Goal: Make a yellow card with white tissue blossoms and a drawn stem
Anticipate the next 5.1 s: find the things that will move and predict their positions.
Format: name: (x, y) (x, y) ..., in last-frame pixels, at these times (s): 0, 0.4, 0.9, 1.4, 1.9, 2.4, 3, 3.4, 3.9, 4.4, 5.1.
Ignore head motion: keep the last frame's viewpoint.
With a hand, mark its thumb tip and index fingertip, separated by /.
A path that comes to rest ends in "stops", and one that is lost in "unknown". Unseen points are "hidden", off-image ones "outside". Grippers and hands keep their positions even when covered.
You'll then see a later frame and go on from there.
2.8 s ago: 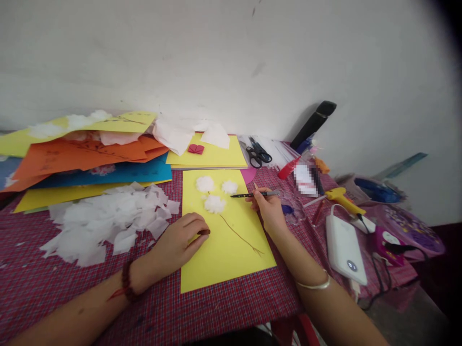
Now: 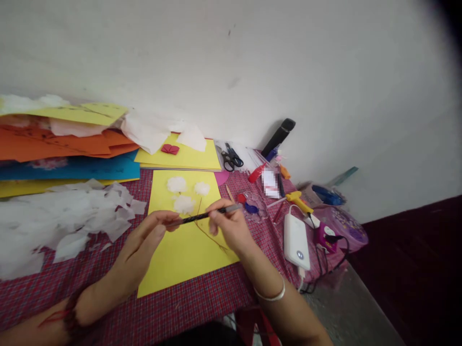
thin black pen with grey end: (206, 215) (242, 175) (236, 178) stops
black marker with blue end: (280, 185) (280, 185) (280, 185) (280, 185) (280, 185) (280, 185) (280, 185) (280, 185) hidden hidden (208, 224)
thin red pencil: (278, 211) (278, 211) (278, 211) (280, 214) (273, 210) (281, 190) (267, 197) (273, 202) (261, 224) stops
left hand: (165, 224)/(175, 221) (182, 239)/(181, 244) (181, 244)/(183, 248) (177, 237)/(178, 247) (177, 237)/(175, 248) (178, 237)/(174, 248) (175, 233)/(174, 249) (178, 238)/(172, 253) (180, 236)/(170, 254) (180, 238)/(175, 252) (180, 246)/(173, 242)
right hand: (207, 213)/(207, 213) (246, 189)/(245, 173) (281, 198)/(275, 195) (288, 210)/(284, 209) (276, 213)/(271, 214) (281, 195)/(279, 193) (267, 205)/(266, 205) (276, 209)/(272, 206) unknown

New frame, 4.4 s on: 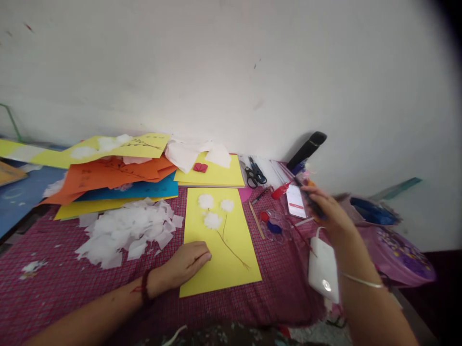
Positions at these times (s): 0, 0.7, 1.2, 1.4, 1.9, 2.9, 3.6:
black marker with blue end: hidden (233, 245) (281, 253) (263, 225) (239, 202) (229, 205) (236, 200)
black marker cap: hidden (207, 254) (195, 280) (214, 274) stops
left hand: (210, 253)/(206, 264) (211, 260)/(204, 256) (195, 290)/(192, 293) (215, 278)/(210, 277) (215, 278)/(213, 277) (215, 273)/(211, 273) (213, 274)/(212, 275)

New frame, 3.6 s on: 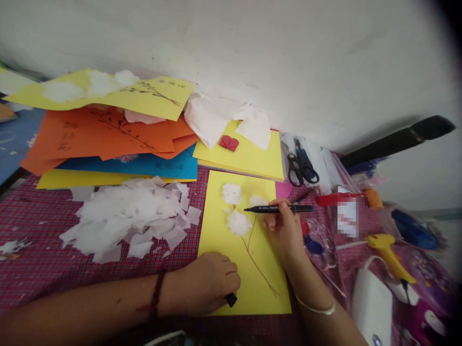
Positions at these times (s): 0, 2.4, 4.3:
black marker with blue end: (279, 209) hidden (270, 218)

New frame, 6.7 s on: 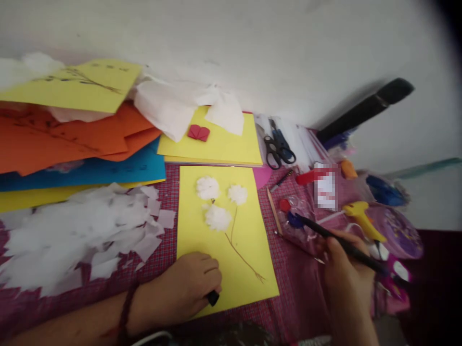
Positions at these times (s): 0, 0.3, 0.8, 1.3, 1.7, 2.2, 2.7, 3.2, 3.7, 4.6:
black marker with blue end: (350, 250) (273, 211) (251, 210) (251, 210) (244, 207) (242, 209) (249, 207) (246, 210) (244, 209) (358, 280)
black marker cap: (213, 297) (213, 298) (214, 299) (215, 300) (216, 300) (217, 300) (216, 301) (216, 301) (216, 300) (211, 281)
left hand: (212, 283)/(212, 294) (218, 286)/(213, 292) (216, 289)/(213, 292) (215, 288)/(214, 291) (217, 291)/(212, 293) (217, 294)/(213, 293) (217, 292)/(213, 294) (217, 292)/(213, 294) (218, 290)/(212, 293) (224, 285)/(215, 285)
right hand: (325, 236)/(328, 232) (270, 210)/(267, 203) (238, 209)/(239, 205) (237, 210)/(238, 206) (236, 206)/(236, 203) (232, 209)/(232, 207) (242, 207)/(242, 205) (234, 211)/(235, 208) (234, 210)/(235, 208) (349, 273)/(343, 268)

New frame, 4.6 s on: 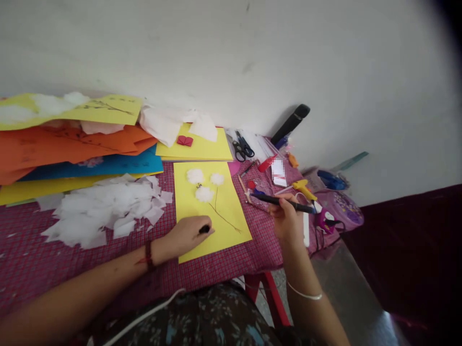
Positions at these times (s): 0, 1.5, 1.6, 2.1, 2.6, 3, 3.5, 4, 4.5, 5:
black marker with blue end: (284, 202) (283, 204) (282, 204) (277, 202) (277, 199) (241, 194) (239, 196) (240, 195) (287, 196) (278, 194)
black marker cap: (205, 229) hidden (199, 245) (212, 241) stops
right hand: (279, 199)/(278, 199) (282, 201)/(279, 201) (280, 201)/(278, 201) (275, 201)/(274, 200) (271, 197)/(269, 194) (237, 192)/(238, 192) (234, 193)/(235, 194) (236, 192)/(236, 194) (283, 191)/(283, 193) (276, 191)/(274, 193)

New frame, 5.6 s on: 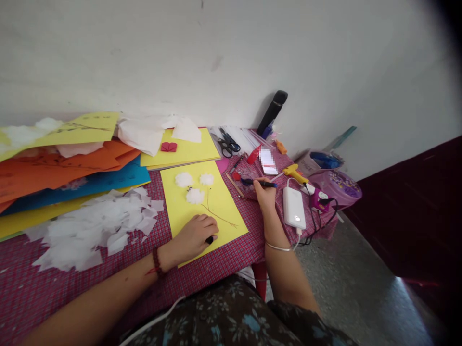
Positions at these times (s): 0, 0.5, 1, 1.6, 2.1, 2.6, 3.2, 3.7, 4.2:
black marker with blue end: (260, 183) (256, 187) (230, 194) (261, 184) (271, 181) (263, 181) (233, 195) (230, 196) (265, 181)
right hand: (255, 180)/(255, 181) (249, 184)/(248, 183) (224, 193)/(224, 193) (253, 180)/(255, 180) (265, 179)/(266, 180) (258, 178)/(259, 180) (228, 193)/(229, 192) (224, 196)/(225, 196) (259, 178)/(263, 178)

